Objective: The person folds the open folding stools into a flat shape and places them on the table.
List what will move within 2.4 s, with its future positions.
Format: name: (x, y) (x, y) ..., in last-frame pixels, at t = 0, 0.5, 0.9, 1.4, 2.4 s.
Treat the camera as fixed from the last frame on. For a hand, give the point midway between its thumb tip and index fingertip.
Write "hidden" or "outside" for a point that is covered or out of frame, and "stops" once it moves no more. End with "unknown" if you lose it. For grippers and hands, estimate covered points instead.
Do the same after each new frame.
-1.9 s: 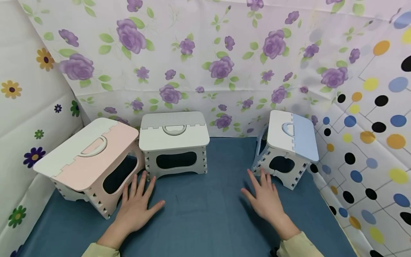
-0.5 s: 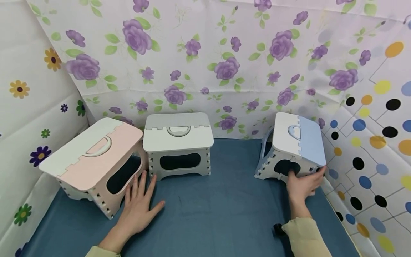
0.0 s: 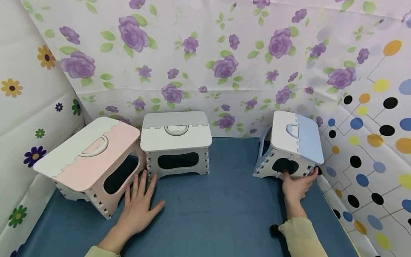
blue and white folding stool: (289, 148) (289, 148) (289, 148) (287, 149) (282, 155)
right hand: (297, 168) (296, 170) (294, 172) (293, 175) (290, 177)

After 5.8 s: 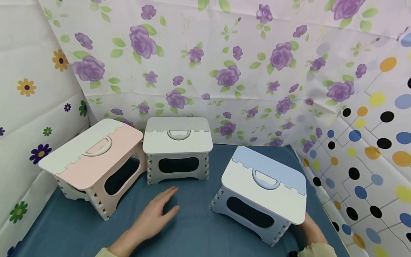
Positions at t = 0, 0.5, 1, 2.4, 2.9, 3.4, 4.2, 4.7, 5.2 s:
left hand: (178, 194) (194, 198) (208, 206) (205, 218) (201, 217) (202, 215) (202, 207) (200, 206) (203, 208)

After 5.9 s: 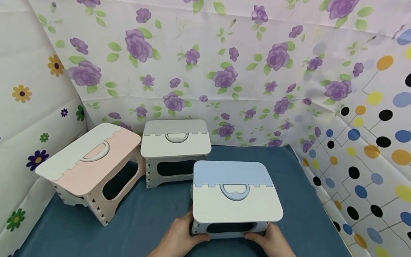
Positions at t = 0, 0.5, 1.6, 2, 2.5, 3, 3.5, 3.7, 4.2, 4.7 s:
blue and white folding stool: (235, 199) (236, 199) (237, 197) (238, 196) (239, 195) (242, 211) (240, 205) (240, 205) (240, 204) (239, 202)
left hand: (204, 215) (206, 219) (208, 222) (208, 221) (210, 220) (211, 220) (209, 218) (210, 217) (205, 216) (205, 205)
right hand: (243, 219) (243, 218) (245, 215) (245, 214) (244, 214) (243, 216) (243, 214) (243, 215) (249, 213) (249, 215)

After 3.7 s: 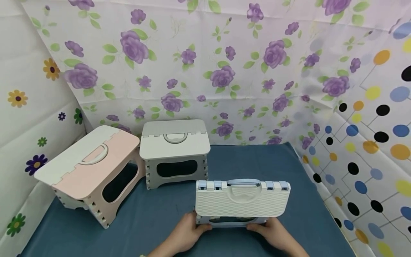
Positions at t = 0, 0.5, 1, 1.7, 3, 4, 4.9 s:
blue and white folding stool: (241, 204) (240, 203) (239, 201) (238, 199) (240, 195) (240, 195) (241, 199)
left hand: (210, 217) (206, 216) (205, 205) (204, 207) (207, 207) (217, 208) (216, 209)
right hand: (244, 213) (250, 212) (249, 213) (248, 213) (253, 216) (264, 217) (262, 214)

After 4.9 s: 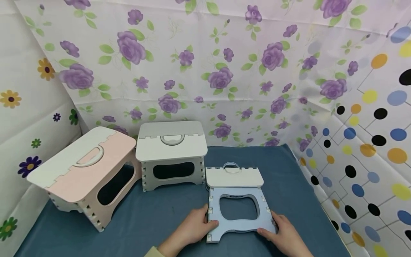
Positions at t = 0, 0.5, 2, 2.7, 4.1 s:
blue and white folding stool: (238, 201) (238, 201) (261, 183) (276, 176) (277, 175)
left hand: (213, 212) (213, 217) (238, 199) (249, 192) (230, 192)
right hand: (259, 217) (260, 220) (284, 204) (301, 194) (301, 195)

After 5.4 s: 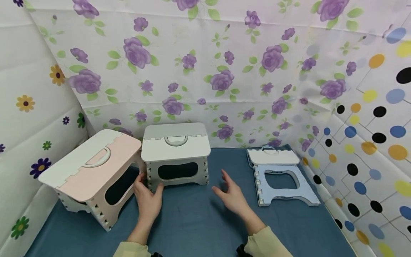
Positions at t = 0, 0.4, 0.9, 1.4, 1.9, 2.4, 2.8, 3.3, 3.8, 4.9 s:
gray and white folding stool: (176, 155) (176, 155) (177, 154) (176, 154) (178, 156) (186, 160) (192, 164) (197, 168) (200, 171) (201, 174)
left hand: (152, 176) (153, 174) (154, 169) (154, 168) (156, 171) (163, 176) (169, 181) (173, 184) (179, 190) (180, 192)
right hand: (215, 175) (204, 167) (200, 162) (198, 164) (200, 167) (207, 173) (212, 177) (217, 181) (219, 187) (219, 190)

